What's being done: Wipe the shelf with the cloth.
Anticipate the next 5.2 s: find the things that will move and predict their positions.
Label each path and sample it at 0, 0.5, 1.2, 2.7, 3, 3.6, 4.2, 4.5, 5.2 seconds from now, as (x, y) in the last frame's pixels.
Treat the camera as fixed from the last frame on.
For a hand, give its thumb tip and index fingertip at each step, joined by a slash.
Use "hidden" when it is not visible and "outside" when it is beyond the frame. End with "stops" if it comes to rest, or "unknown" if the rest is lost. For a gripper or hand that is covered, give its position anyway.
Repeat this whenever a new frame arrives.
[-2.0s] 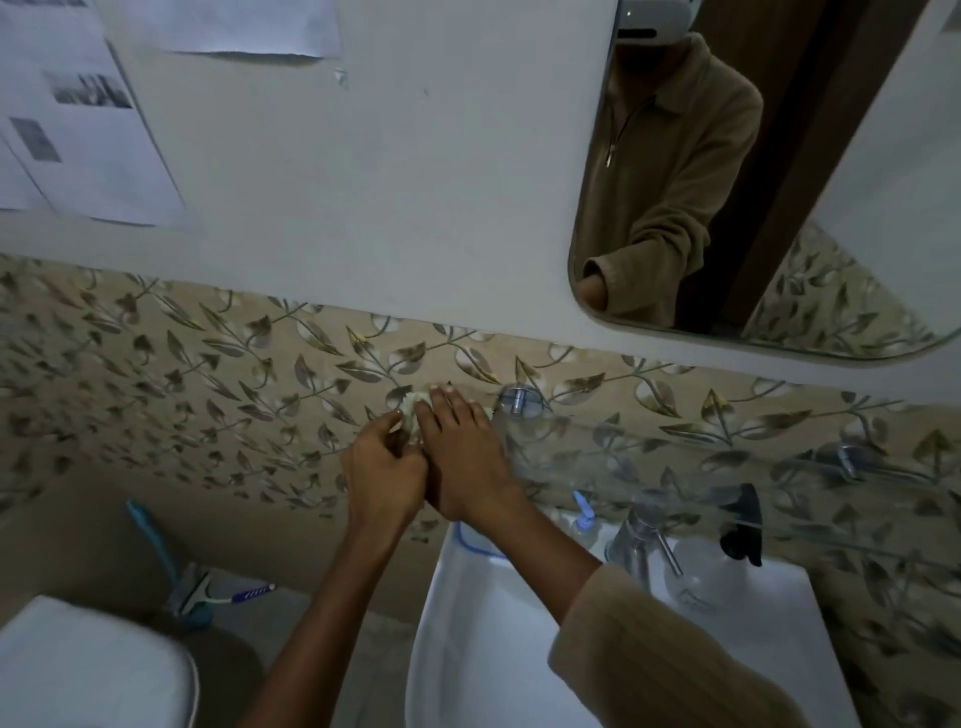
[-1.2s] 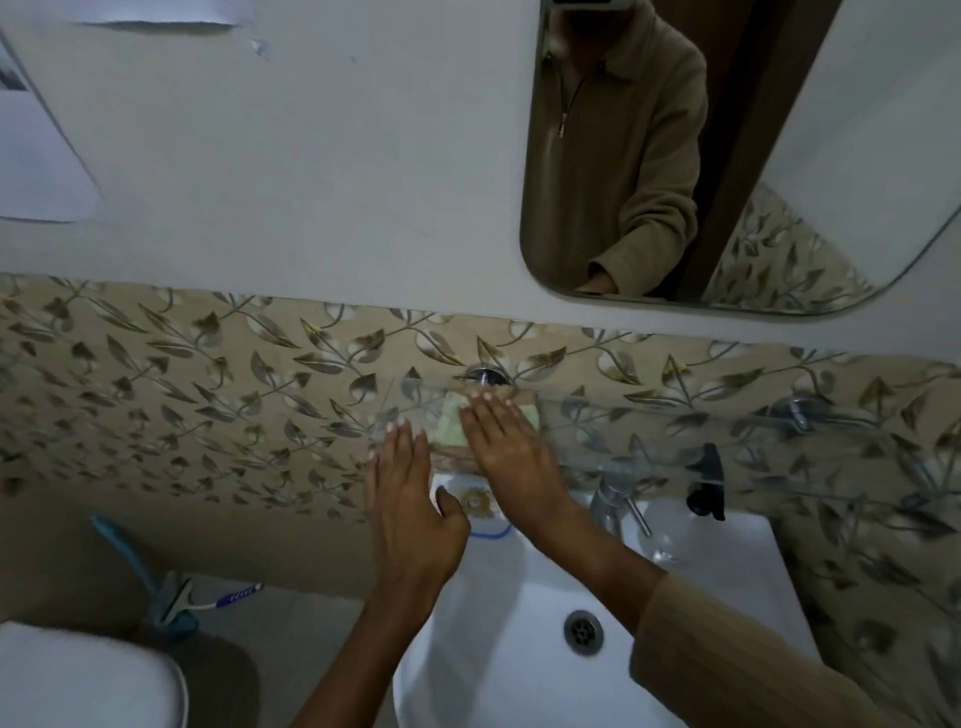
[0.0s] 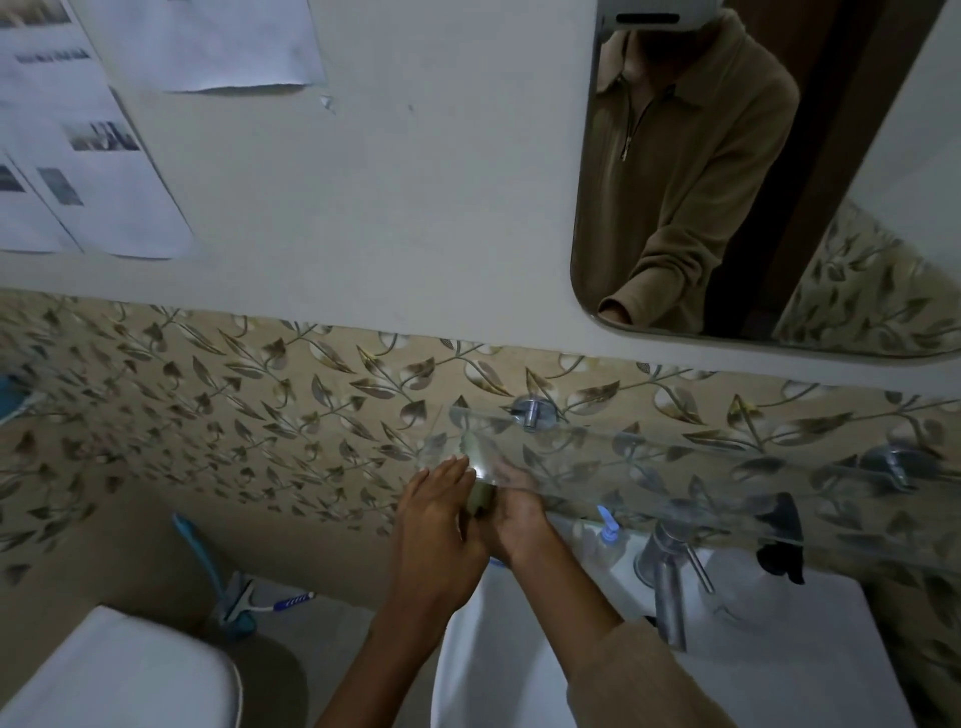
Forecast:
green and brown cloth: (483, 477) (516, 465) (619, 477) (800, 515) (803, 536) outside outside outside outside
left hand: (466, 521)/(476, 472) (458, 519)/(472, 469) (539, 546)/(545, 487) (661, 564)/(674, 499) (712, 570)/(736, 505) (775, 582)/(797, 513) stops
right hand: (483, 447)/(445, 454) (583, 457)/(535, 437) (691, 475)/(629, 455) (871, 543)/(787, 489) (905, 559)/(781, 509) outside outside outside outside

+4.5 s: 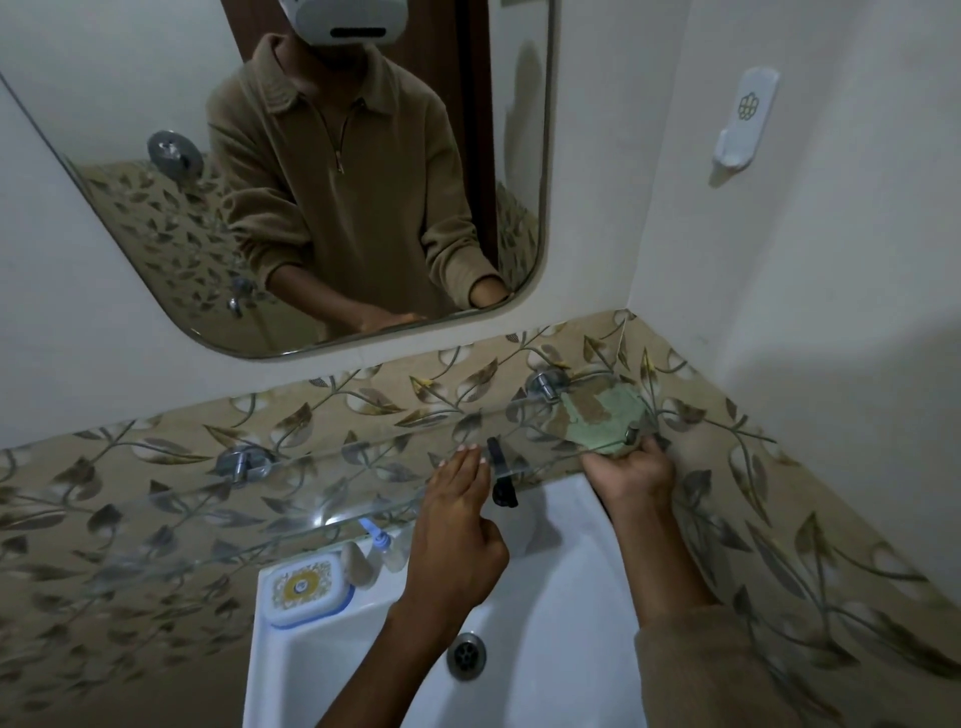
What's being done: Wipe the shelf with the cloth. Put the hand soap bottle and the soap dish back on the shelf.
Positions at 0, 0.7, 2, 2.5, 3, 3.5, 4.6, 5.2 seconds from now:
green and brown cloth: (601, 416) (598, 430) (563, 622) (578, 593) (579, 517) (563, 494) (568, 518) (568, 518)
left hand: (473, 525)/(482, 457) (471, 527)/(482, 455) (532, 615)/(543, 602) (557, 610)/(539, 565) (555, 567)/(568, 537) (598, 556)/(575, 498) (486, 653)/(497, 643) (346, 608)/(341, 578)
right hand: (634, 423)/(607, 395) (636, 437)/(601, 415) (573, 586)/(552, 588) (609, 592)/(596, 532) (597, 511)/(589, 491) (573, 524)/(583, 480) (484, 632)/(473, 634) (389, 595)/(383, 565)

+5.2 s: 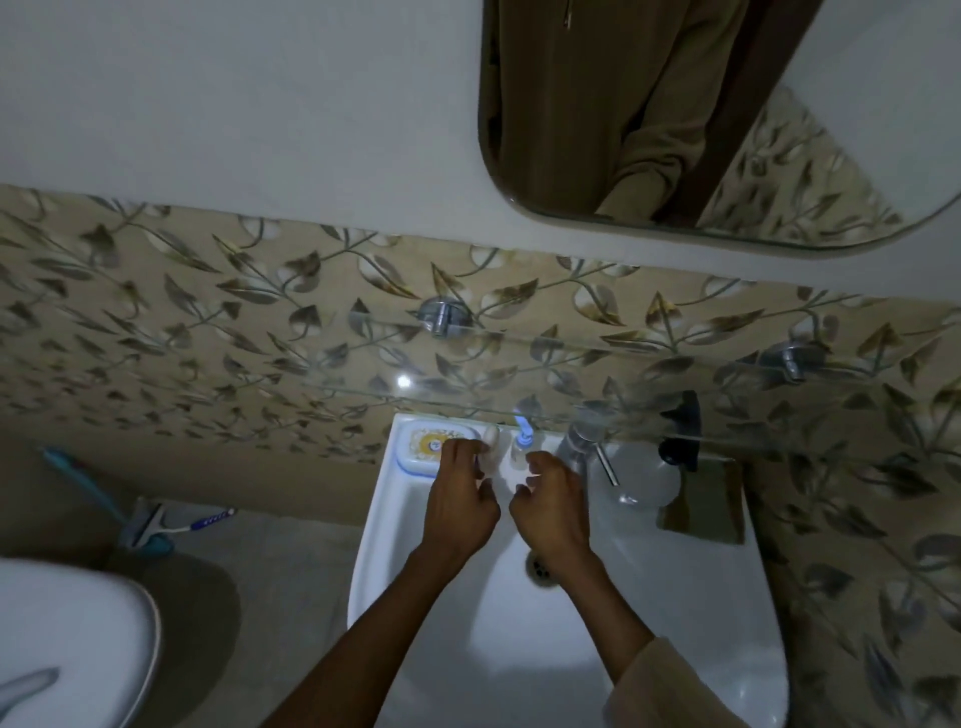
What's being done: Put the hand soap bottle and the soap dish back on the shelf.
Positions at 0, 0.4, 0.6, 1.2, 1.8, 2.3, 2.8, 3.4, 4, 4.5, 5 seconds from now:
clear soap bottle with blue pump: (520, 455) (517, 446) (516, 450) (525, 466) (578, 348) (568, 348) stops
small white squeeze bottle: (486, 458) (491, 445) (494, 446) (491, 459) (506, 346) (497, 325) stops
white and blue lidded soap dish: (434, 447) (434, 447) (434, 447) (434, 447) (434, 447) (434, 447) (434, 447) (434, 447) (442, 459) (496, 507) (655, 458)
left hand: (482, 486)/(486, 458) (485, 466)/(486, 442) (488, 461)/(496, 455) (483, 478)/(495, 454) (498, 355)/(509, 329) (491, 335)/(502, 296) (494, 362)/(492, 295) (441, 508)/(441, 462) (434, 485)/(422, 461) (477, 557)/(456, 496) (630, 513)/(610, 436)
right hand: (524, 493)/(523, 463) (507, 457)/(504, 412) (506, 458)/(508, 446) (509, 480)/(529, 454) (569, 355)/(581, 310) (548, 367)/(569, 311) (547, 372)/(582, 304) (470, 490)/(462, 460) (445, 483)/(468, 453) (512, 563)/(533, 498) (682, 544)/(743, 455)

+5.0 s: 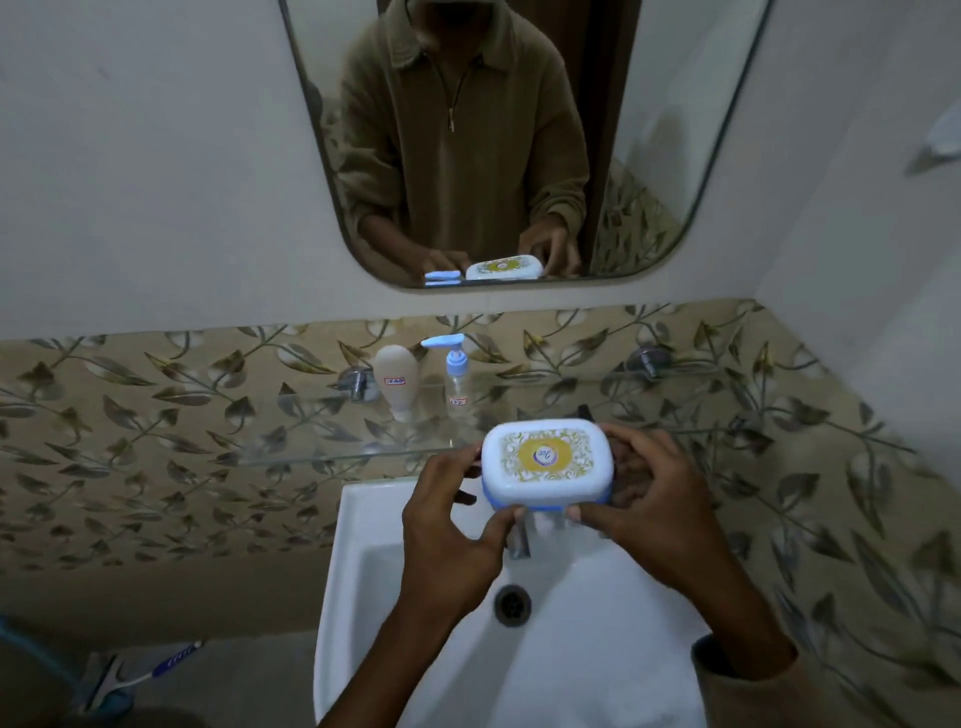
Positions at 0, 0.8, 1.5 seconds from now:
white and blue lidded soap dish: (547, 462) (571, 393) (569, 393)
left hand: (519, 507)/(489, 447) (550, 429)/(542, 376) (538, 441)/(521, 373)
right hand: (567, 524)/(587, 437) (587, 430)/(604, 381) (587, 432)/(608, 374)

